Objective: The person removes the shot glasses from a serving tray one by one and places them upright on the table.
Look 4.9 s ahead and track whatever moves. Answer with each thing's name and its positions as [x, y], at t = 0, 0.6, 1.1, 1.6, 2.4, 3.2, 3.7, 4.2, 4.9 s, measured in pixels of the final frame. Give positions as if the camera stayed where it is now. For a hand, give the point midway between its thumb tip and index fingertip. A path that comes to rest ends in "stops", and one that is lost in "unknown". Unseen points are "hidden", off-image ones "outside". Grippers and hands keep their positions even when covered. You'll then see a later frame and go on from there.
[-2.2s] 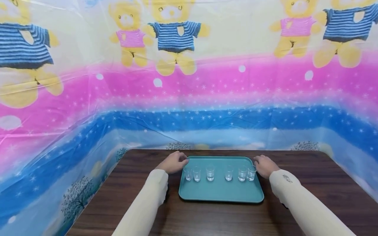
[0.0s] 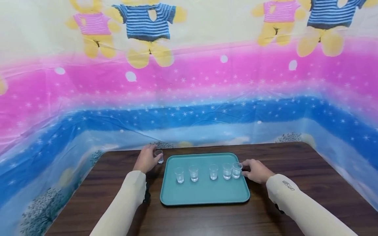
clear shot glass: [180, 175] [180, 175] [180, 175] [174, 171] [157, 165] [157, 163] stops
clear shot glass: [194, 174] [194, 174] [194, 174] [194, 174] [194, 174] [194, 174] [194, 174] [195, 174] [174, 168]
left hand: [158, 149] [169, 160] [176, 169] [172, 164] [155, 160] [166, 155] [189, 164] [191, 167] [171, 162]

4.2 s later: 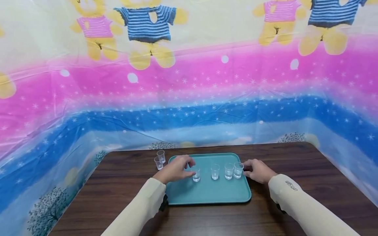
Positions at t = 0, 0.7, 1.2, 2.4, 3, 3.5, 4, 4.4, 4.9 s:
clear shot glass: [196, 174] [175, 168] [155, 171] hidden [157, 169] stops
clear shot glass: [215, 172] [215, 172] [215, 172] [215, 172] [215, 172] [214, 172] [202, 169] [183, 168] [153, 172]
left hand: [192, 167] [172, 162] [152, 165] [179, 162] [207, 164] [212, 166] [200, 162] [182, 161] [152, 166]

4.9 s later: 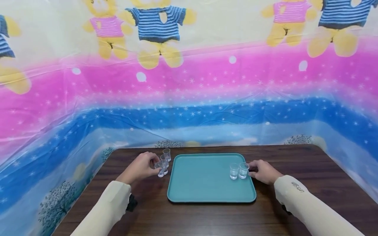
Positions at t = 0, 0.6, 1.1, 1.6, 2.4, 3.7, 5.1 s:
clear shot glass: [234, 171] [234, 171] [234, 171] [234, 171] [234, 171] [218, 170] [167, 175]
left hand: [159, 164] [160, 169] [159, 166] [181, 164] [225, 166] [216, 164] [165, 169]

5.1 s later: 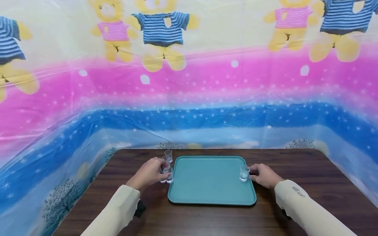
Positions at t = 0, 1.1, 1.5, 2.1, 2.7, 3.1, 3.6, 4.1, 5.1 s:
clear shot glass: [168, 175] [159, 183] stops
clear shot glass: [244, 174] [244, 174] [244, 174] [244, 174] [244, 174] [244, 174] [245, 173] [245, 174] [215, 176]
left hand: [167, 169] [158, 176] [165, 169] [191, 166] [220, 166] [236, 168] [242, 167] [242, 168] [212, 168]

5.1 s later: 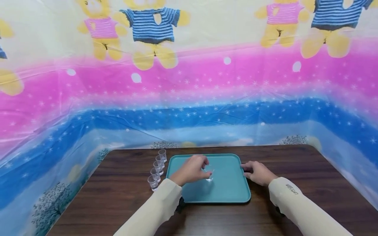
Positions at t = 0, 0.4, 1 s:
clear shot glass: [209, 174] [194, 175] [159, 184]
left hand: [206, 167] [192, 167] [156, 178]

